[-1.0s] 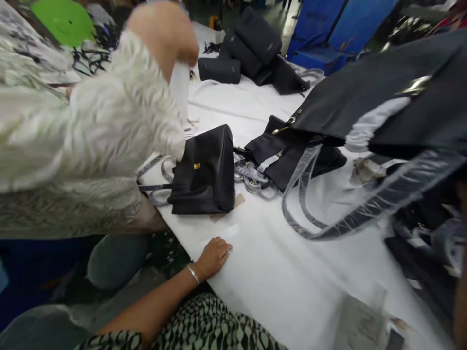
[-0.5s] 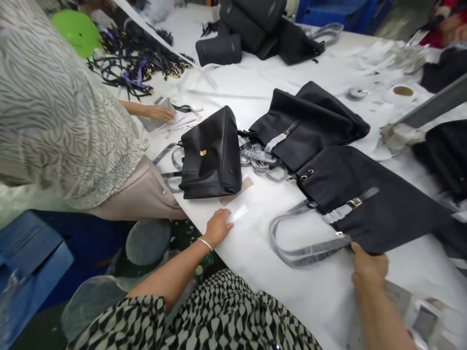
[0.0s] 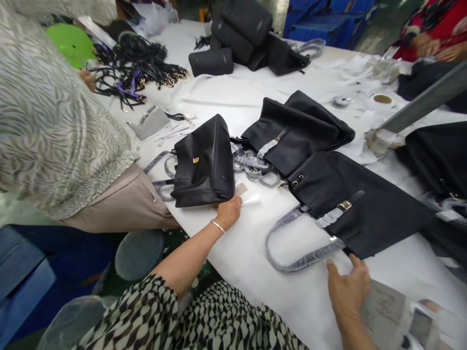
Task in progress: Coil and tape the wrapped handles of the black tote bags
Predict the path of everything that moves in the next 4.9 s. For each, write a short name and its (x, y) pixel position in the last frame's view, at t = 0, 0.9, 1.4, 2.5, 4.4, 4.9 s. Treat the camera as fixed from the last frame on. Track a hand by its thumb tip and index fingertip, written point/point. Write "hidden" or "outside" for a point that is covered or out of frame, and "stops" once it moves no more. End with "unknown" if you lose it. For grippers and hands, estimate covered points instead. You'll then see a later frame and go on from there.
black tote bag with wrapped handles: (358, 206) (350, 202) (352, 200) (349, 204) (323, 177) (350, 201)
left hand: (240, 205)/(241, 205) (273, 259)/(281, 259) (276, 263)/(276, 259) (272, 265)/(276, 263) (224, 193)/(231, 185) (266, 258)/(275, 258)
right hand: (331, 259)/(354, 254) (312, 252)/(315, 258) (309, 255)/(306, 256) (284, 262)/(290, 259) unknown

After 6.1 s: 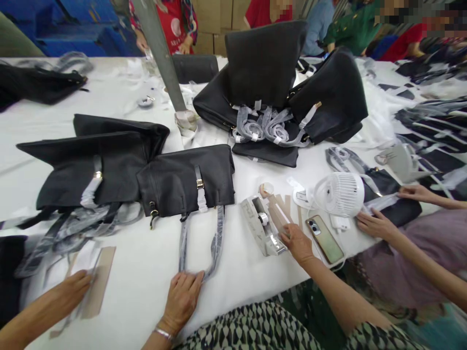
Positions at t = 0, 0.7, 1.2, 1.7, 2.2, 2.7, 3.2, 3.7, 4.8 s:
brown paper strip: hidden hidden hidden hidden hidden hidden (289, 213) (300, 211) (214, 286)
left hand: (199, 281)/(204, 273) (198, 281)/(203, 273) (198, 281)/(203, 273) (198, 281)/(203, 272) (198, 281)/(203, 273) (197, 281)/(203, 273) (197, 281)/(202, 273) (197, 281)/(202, 273) (209, 306)/(216, 313)
right hand: (283, 233)/(285, 229) (286, 231)/(287, 232) (288, 228)/(289, 230) (282, 228)/(281, 225) (286, 226)/(289, 221) (286, 227)/(284, 220) (291, 218)/(292, 222) (301, 208)/(298, 207) (207, 267)/(212, 262)

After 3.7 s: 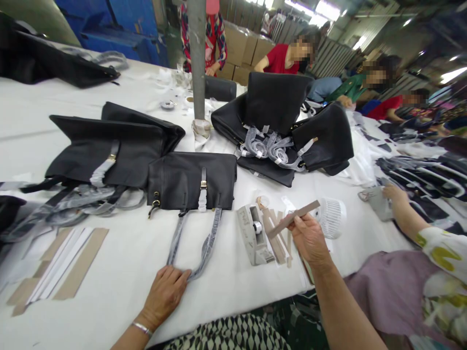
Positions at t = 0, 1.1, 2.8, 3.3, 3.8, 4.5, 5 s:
coiled plastic-wrapped strap: hidden hidden hidden (42, 219) (79, 276) (191, 260) (185, 262)
brown paper strip: (293, 220) (206, 278) hidden hidden (213, 244) stops
left hand: (184, 279)/(190, 272) (200, 296)/(204, 306) (93, 240)/(101, 241) (68, 224)/(68, 224) (75, 303)/(86, 288) (184, 262)/(186, 263) (175, 273)/(181, 269)
right hand: (295, 217)/(292, 217) (203, 259)/(207, 257) unknown

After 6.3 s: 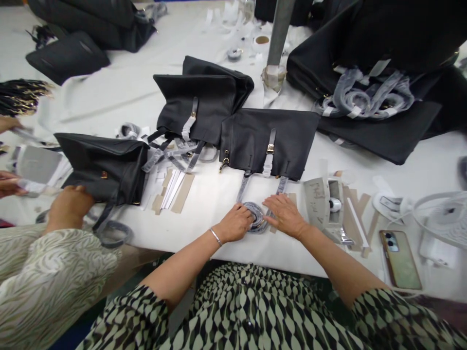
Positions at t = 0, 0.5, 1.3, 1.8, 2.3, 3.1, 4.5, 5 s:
brown paper strip: (293, 200) (294, 212) (256, 246) (248, 237) (242, 244) (242, 242) (260, 252) (263, 241)
right hand: (265, 216)/(262, 204) (295, 210)/(298, 204) (249, 221)/(249, 223) (247, 227)/(248, 223) (257, 217)/(254, 215) (265, 226)/(261, 223) (269, 213)/(268, 218) unknown

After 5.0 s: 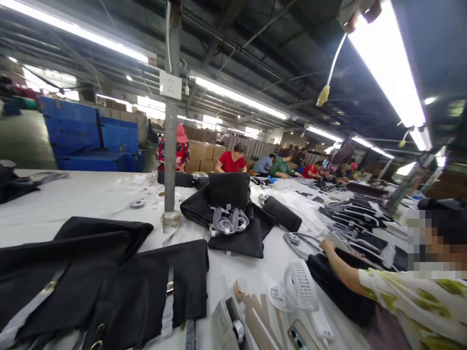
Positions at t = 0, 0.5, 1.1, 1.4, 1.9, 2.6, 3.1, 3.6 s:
black tote bag with wrapped handles: (164, 285) (166, 280) (161, 288) (162, 289) (163, 287) (164, 289) (177, 296) (178, 296)

